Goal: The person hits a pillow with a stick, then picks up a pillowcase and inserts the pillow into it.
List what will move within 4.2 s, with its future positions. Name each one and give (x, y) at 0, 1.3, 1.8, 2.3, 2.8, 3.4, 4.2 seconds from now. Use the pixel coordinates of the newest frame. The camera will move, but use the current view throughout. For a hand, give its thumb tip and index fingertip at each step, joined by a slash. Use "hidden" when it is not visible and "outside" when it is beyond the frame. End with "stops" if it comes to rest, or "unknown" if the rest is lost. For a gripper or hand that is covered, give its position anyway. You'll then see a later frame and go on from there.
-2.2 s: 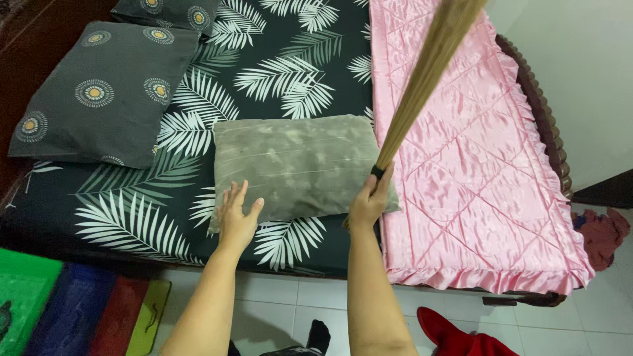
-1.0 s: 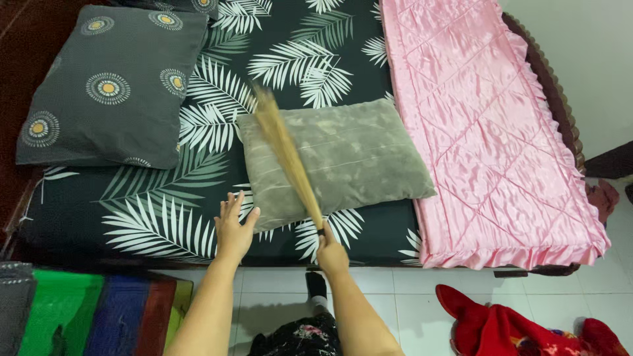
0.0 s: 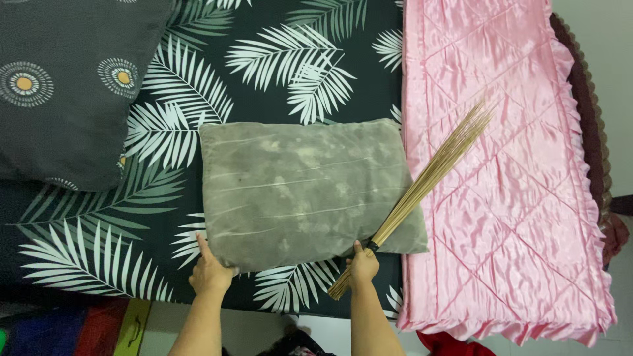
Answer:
straw stick broom: (413, 196) (315, 91) (267, 167) (238, 208) (211, 145) (197, 164) (243, 163)
bare grey-green pillow: (309, 193) (261, 171) (270, 176) stops
left hand: (240, 270)/(198, 234) (141, 214)/(133, 199) (150, 255)/(145, 239) (117, 301)/(113, 280) (86, 321)/(84, 297) (120, 305)/(110, 281) (185, 284)/(168, 262)
right hand: (356, 241)/(355, 251) (305, 193)/(302, 203) (283, 236)/(281, 244) (254, 266)/(262, 269) (212, 263)/(213, 259) (224, 250)/(225, 257) (277, 230)/(281, 238)

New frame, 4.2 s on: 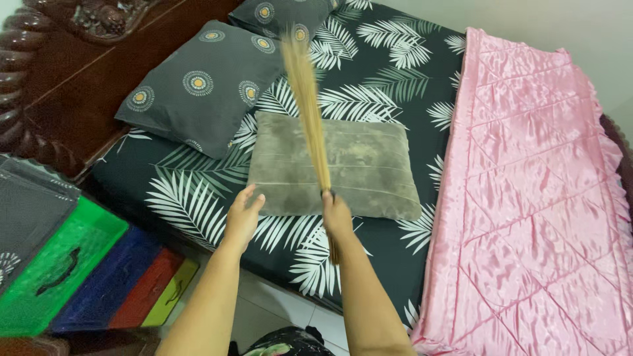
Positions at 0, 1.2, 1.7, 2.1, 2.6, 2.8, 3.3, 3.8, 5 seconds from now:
straw stick broom: (315, 138) (409, 127) (378, 125) (373, 169) (412, 129) (454, 134) (390, 196) (394, 210) (402, 162)
left hand: (263, 196)/(254, 185) (289, 198)/(282, 184) (292, 191)/(287, 177) (301, 196)/(296, 184) (311, 197)/(305, 183) (316, 199)/(310, 185) (322, 201)/(316, 188) (336, 201)/(330, 189) (296, 203)/(290, 193)
right hand: (327, 191)/(328, 205) (356, 205)/(361, 202) (368, 197)/(367, 207) (358, 239)/(364, 227) (390, 197)/(384, 209) (399, 205)/(401, 202) (387, 232)/(385, 246) (389, 245)/(390, 255) (390, 207)/(381, 220)

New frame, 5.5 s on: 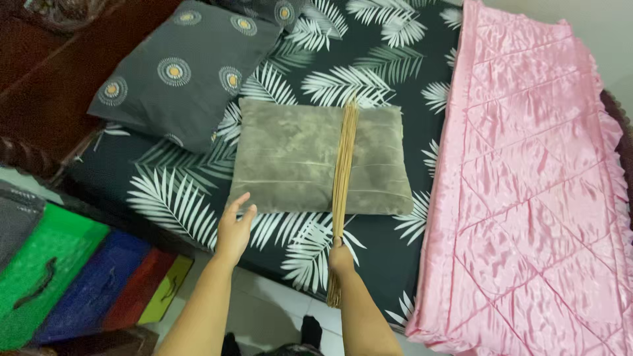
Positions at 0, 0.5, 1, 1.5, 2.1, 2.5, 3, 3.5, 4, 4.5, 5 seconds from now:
straw stick broom: (341, 193) (400, 124) (288, 191) (364, 210) (411, 215) (415, 220) (434, 208) stops
dark grey pillowcase with sunburst pattern: (14, 222) (14, 222) (14, 222) (14, 222) (14, 222) (14, 222) (14, 222) (14, 222) (14, 222) (14, 222) outside
left hand: (254, 208)/(249, 195) (229, 204)/(226, 192) (207, 206)/(200, 190) (205, 210)/(200, 195) (289, 212)/(283, 197) (337, 199)/(325, 179) (240, 180)/(211, 157) (13, 273)/outside (10, 310)/outside (26, 279)/outside outside
right hand: (338, 238)/(332, 254) (346, 191)/(340, 194) (280, 232)/(278, 246) (327, 241)/(326, 252) (390, 254)/(388, 266) (420, 229)/(443, 226) (326, 148)/(339, 130) (138, 194)/(141, 170) (73, 242)/(59, 209) (32, 230)/(21, 218) outside

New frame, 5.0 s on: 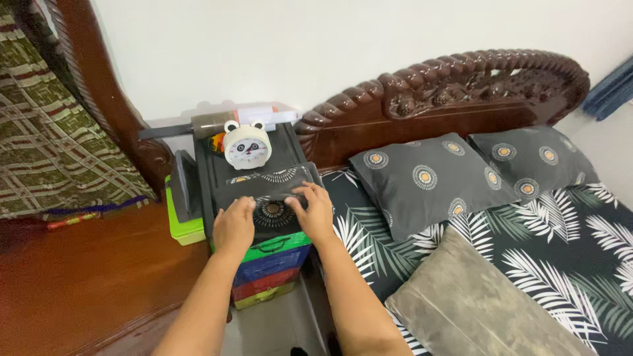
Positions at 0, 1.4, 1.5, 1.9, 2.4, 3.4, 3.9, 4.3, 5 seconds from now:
dark grey pillowcase with sunburst pattern: (272, 206) (388, 329) (415, 355) outside outside (375, 329) (373, 316) (411, 336) (407, 339)
left hand: (254, 205)/(253, 203) (397, 270)/(393, 266) (429, 293)/(423, 287) outside outside (338, 265)/(333, 265) (336, 261)/(335, 241) (406, 349)/(400, 288) (383, 293)/(399, 293)
right hand: (289, 201)/(296, 191) (474, 328)/(485, 355) outside outside outside (450, 312)/(463, 288) (447, 301)/(438, 277) (456, 280)/(457, 253) (459, 338)/(473, 305)

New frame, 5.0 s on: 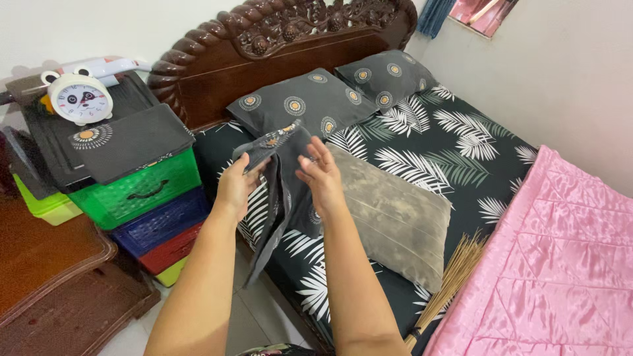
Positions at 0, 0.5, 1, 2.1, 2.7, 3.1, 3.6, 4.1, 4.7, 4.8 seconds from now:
dark grey pillowcase with sunburst pattern: (279, 188) (281, 207) (277, 199) (245, 183) (273, 154) (288, 142) (278, 117) (281, 144) (280, 144) (277, 148)
left hand: (245, 157)/(263, 157) (248, 156)/(266, 156) (287, 178)/(263, 157) (216, 122)/(229, 125) (274, 144)/(256, 113) (283, 108)/(280, 107) (270, 52)/(260, 47) (281, 134)/(275, 129) (277, 138)/(278, 139) (275, 145)/(277, 146)
right hand: (306, 162)/(315, 140) (284, 187)/(287, 181) (291, 170)/(289, 175) (266, 158)/(273, 170) (287, 133)/(287, 129) (298, 125)/(311, 114) (319, 144)/(327, 134) (326, 171)/(331, 167) (326, 171)/(342, 157) (327, 170)/(340, 162)

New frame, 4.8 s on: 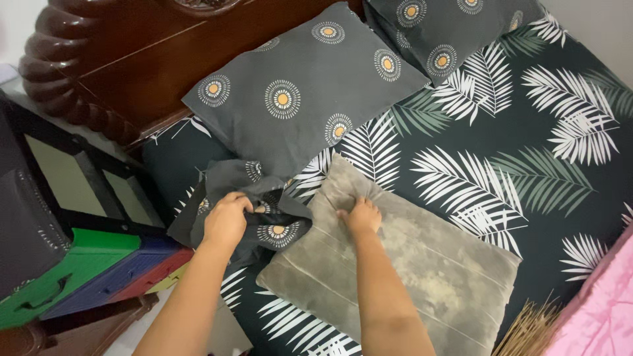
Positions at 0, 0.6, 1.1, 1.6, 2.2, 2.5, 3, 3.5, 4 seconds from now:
bare grey-green pillow: (398, 272) (396, 274) (405, 289) (344, 304) (337, 290) (344, 293) (351, 281) (371, 283) (417, 353)
dark grey pillowcase with sunburst pattern: (247, 213) (242, 213) (222, 239) (182, 288) (187, 284) (199, 269) (200, 271) (196, 302) (208, 305)
left hand: (244, 208)/(248, 207) (230, 232)/(237, 206) (229, 246)/(227, 210) (209, 300)/(218, 258) (203, 323)/(200, 292) (209, 331)/(204, 304) (209, 337)/(202, 311) (187, 333)/(187, 300) (190, 293)/(192, 254)
right hand: (337, 215)/(359, 197) (363, 220)/(371, 220) (454, 267)/(459, 278) (353, 294)/(360, 295) (295, 309)/(321, 278) outside/(293, 304) (300, 339)/(294, 305) (359, 321)/(354, 295) outside/(471, 341)

